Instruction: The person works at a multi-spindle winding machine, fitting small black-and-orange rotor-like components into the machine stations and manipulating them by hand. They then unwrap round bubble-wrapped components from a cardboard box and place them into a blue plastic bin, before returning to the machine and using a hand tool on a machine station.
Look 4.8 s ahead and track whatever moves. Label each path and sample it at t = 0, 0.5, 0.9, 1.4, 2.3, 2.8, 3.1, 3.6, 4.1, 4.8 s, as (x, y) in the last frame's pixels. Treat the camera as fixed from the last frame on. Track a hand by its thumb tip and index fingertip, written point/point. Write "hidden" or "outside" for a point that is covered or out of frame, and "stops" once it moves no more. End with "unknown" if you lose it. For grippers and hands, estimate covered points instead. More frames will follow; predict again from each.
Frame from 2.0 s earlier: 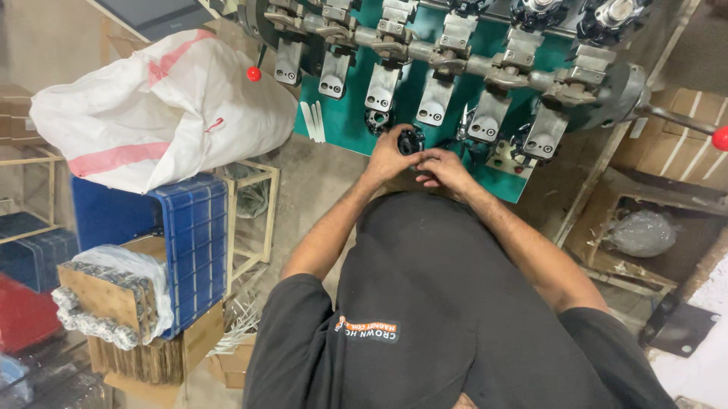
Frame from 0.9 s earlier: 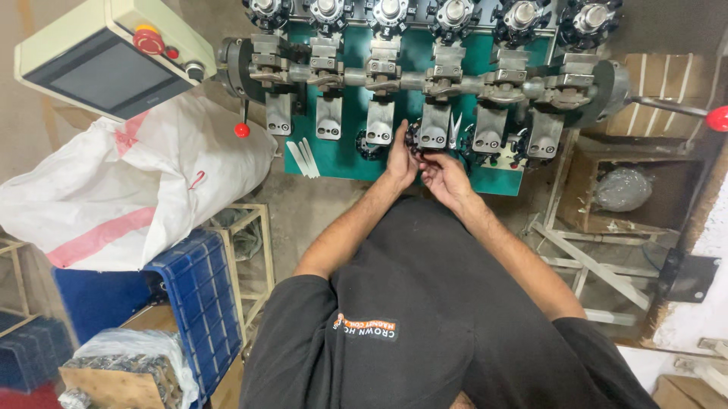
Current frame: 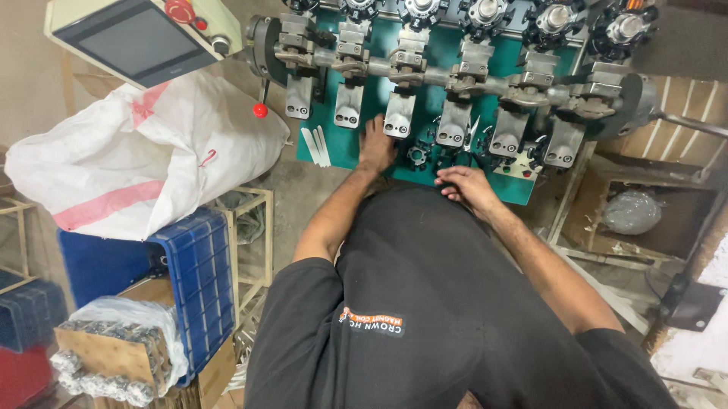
black stator core: (384, 144) (394, 135) (401, 130) stops
black stator core: (419, 156) (420, 153) (420, 151) (421, 149) (353, 130) (355, 120) stops
black stator core: hidden hidden hidden hidden hidden hidden (392, 138) (378, 151) (308, 111) outside
short lever with red knob: (259, 110) (259, 110) (259, 110) (259, 110) (259, 110) (259, 110) (259, 110) (259, 110) (259, 110) (275, 109)
rotating steel clamp shaft with handles: (444, 80) (444, 80) (444, 80) (444, 80) (444, 80) (444, 80) (444, 80) (444, 80) (444, 80) (473, 77)
left hand: (397, 142)/(399, 113) (374, 116)/(397, 110) (395, 104)/(427, 117) (431, 169)/(440, 147) (337, 101)/(363, 103) (358, 90)/(390, 108) (388, 125)/(377, 122) (373, 125)/(389, 148) (307, 85)/(343, 90) (264, 73)/(283, 72)
right hand: (444, 173)/(437, 173) (401, 143)/(394, 144) (402, 151)/(395, 148) (444, 199)/(439, 195) (367, 141)/(366, 141) (364, 140)/(362, 137) (403, 188)/(399, 186) (380, 162)/(391, 154) (331, 129)/(327, 125) outside

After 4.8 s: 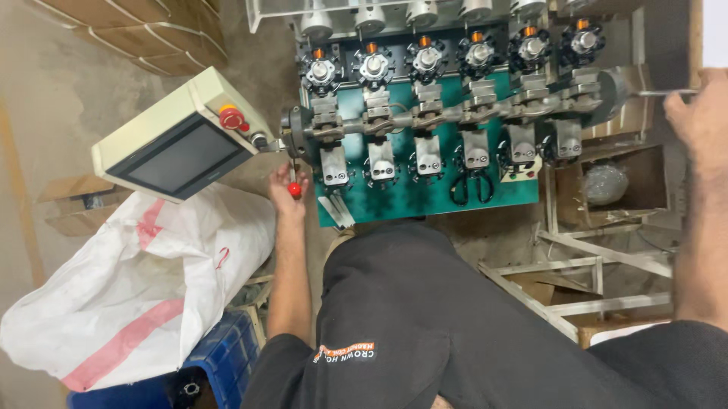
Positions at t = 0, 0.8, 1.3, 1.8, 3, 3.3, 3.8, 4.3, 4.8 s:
roll of masking tape: hidden hidden hidden hidden hidden (341, 214) (379, 231) (378, 249) (381, 243)
short lever with red knob: (295, 189) (280, 175) (299, 185) (288, 189) (295, 191) stops
rotating steel clamp shaft with handles: (455, 115) (438, 126) (444, 114) (443, 113) (390, 123) stops
left hand: (271, 162)/(286, 157) (267, 163)/(272, 162) (269, 169)/(284, 160) (256, 179)/(275, 170) (310, 206)/(317, 203) (331, 184)/(349, 199) (383, 225)/(384, 228) (376, 180)/(373, 176) (384, 235)/(391, 226)
right hand: (675, 85)/(691, 67) (608, 129)/(624, 142) (564, 101)/(573, 92) (578, 106)/(577, 104) (374, 145)/(360, 141) (347, 220)/(344, 216) (378, 234)/(379, 225) (376, 221)/(374, 224) (380, 235)/(377, 233)

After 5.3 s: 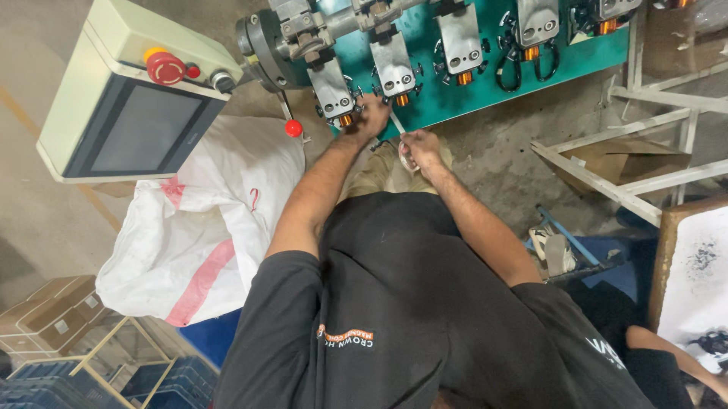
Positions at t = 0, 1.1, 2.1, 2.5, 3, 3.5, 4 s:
roll of masking tape: (408, 157) (402, 159) (393, 162) (400, 153) (391, 162) (395, 165) (402, 169)
left hand: (402, 97)/(396, 92) (382, 87)/(373, 88) (379, 91)/(376, 81) (405, 143)/(399, 145) (369, 94)/(355, 98) (388, 126)/(377, 122) (358, 98)/(353, 87)
right hand: (397, 128)/(398, 136) (390, 133)/(395, 133) (388, 132)/(387, 133) (397, 146)/(389, 125) (386, 134)/(382, 133) (387, 146)/(390, 139) (390, 140)/(388, 140)

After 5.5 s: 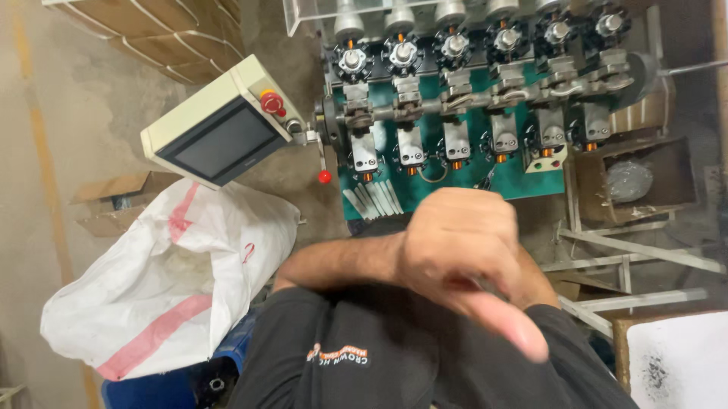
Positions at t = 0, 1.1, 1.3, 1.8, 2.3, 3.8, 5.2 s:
black-handled scissors: (487, 180) (667, 64) (659, 64) (663, 61) (658, 67) (555, 69) (490, 88)
left hand: (504, 340)/(484, 286) (615, 35)/(602, 39) (600, 36)/(587, 42) (565, 33)/(565, 30) (563, 51)/(559, 45) (475, 54)/(467, 57) (417, 44)/(418, 40)
right hand: (472, 197)/(481, 204) (668, 91)/(695, 80) (658, 84)/(670, 75) (654, 86)/(656, 76) (646, 93)/(647, 83) (540, 91)/(541, 80) (490, 107)/(492, 96)

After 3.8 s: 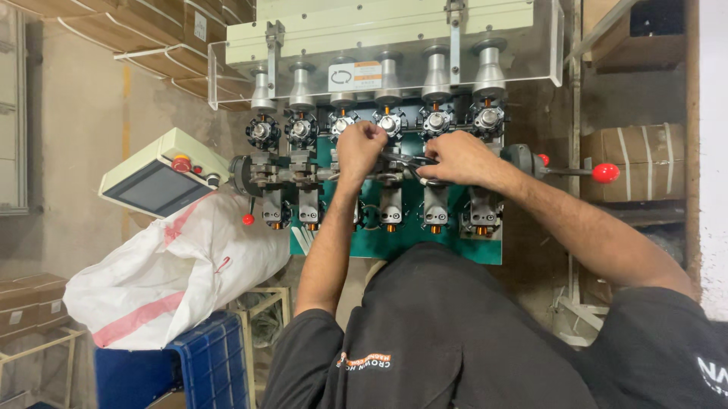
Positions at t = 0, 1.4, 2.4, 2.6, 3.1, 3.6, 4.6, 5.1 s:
black-handled scissors: (412, 162) (345, 171) (295, 164) (290, 169) (306, 169) (257, 161) (327, 249) (424, 249)
left hand: (383, 132)/(380, 133) (338, 118)/(339, 115) (308, 137)/(307, 135) (308, 122)/(310, 120) (294, 154)/(301, 145) (269, 143)/(268, 143) (256, 149)/(258, 142) (264, 208)/(267, 205)
right hand: (419, 175)/(434, 162) (377, 184)/(390, 172) (332, 175)/(344, 163) (334, 181)/(347, 170) (354, 179)/(370, 173) (296, 177)/(311, 160) (379, 257)/(382, 249) (429, 245)/(445, 241)

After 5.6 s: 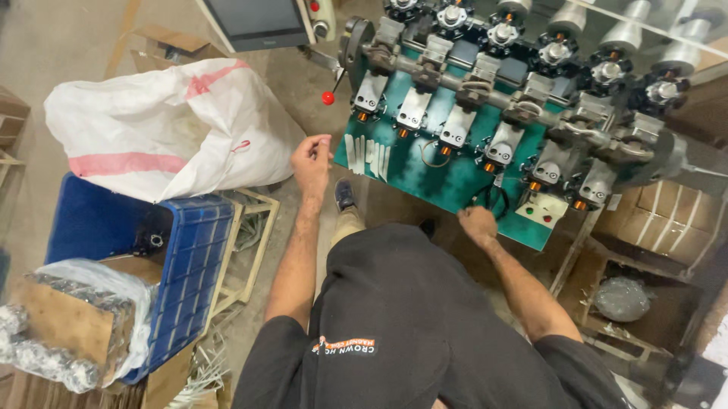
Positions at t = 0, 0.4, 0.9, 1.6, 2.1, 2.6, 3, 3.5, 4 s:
black stator with copper winding: (365, 109) (367, 110) (373, 139) (390, 158) (391, 161) (395, 166) (395, 158) (369, 146) (349, 167)
left hand: (326, 137)/(329, 135) (361, 77)/(369, 89) (386, 121)/(384, 131) (390, 141)/(400, 149) (390, 140)/(404, 154) (393, 141)/(407, 156) (392, 140)/(400, 147) (377, 150)/(380, 143) (355, 180)/(354, 159)
right hand: (455, 210)/(461, 215) (377, 140)/(381, 129) (392, 125)/(369, 141) (412, 172)/(411, 168) (408, 163)/(406, 158) (411, 148)/(408, 139) (410, 142)/(407, 134) (402, 180)/(399, 190) (392, 169)/(390, 172)

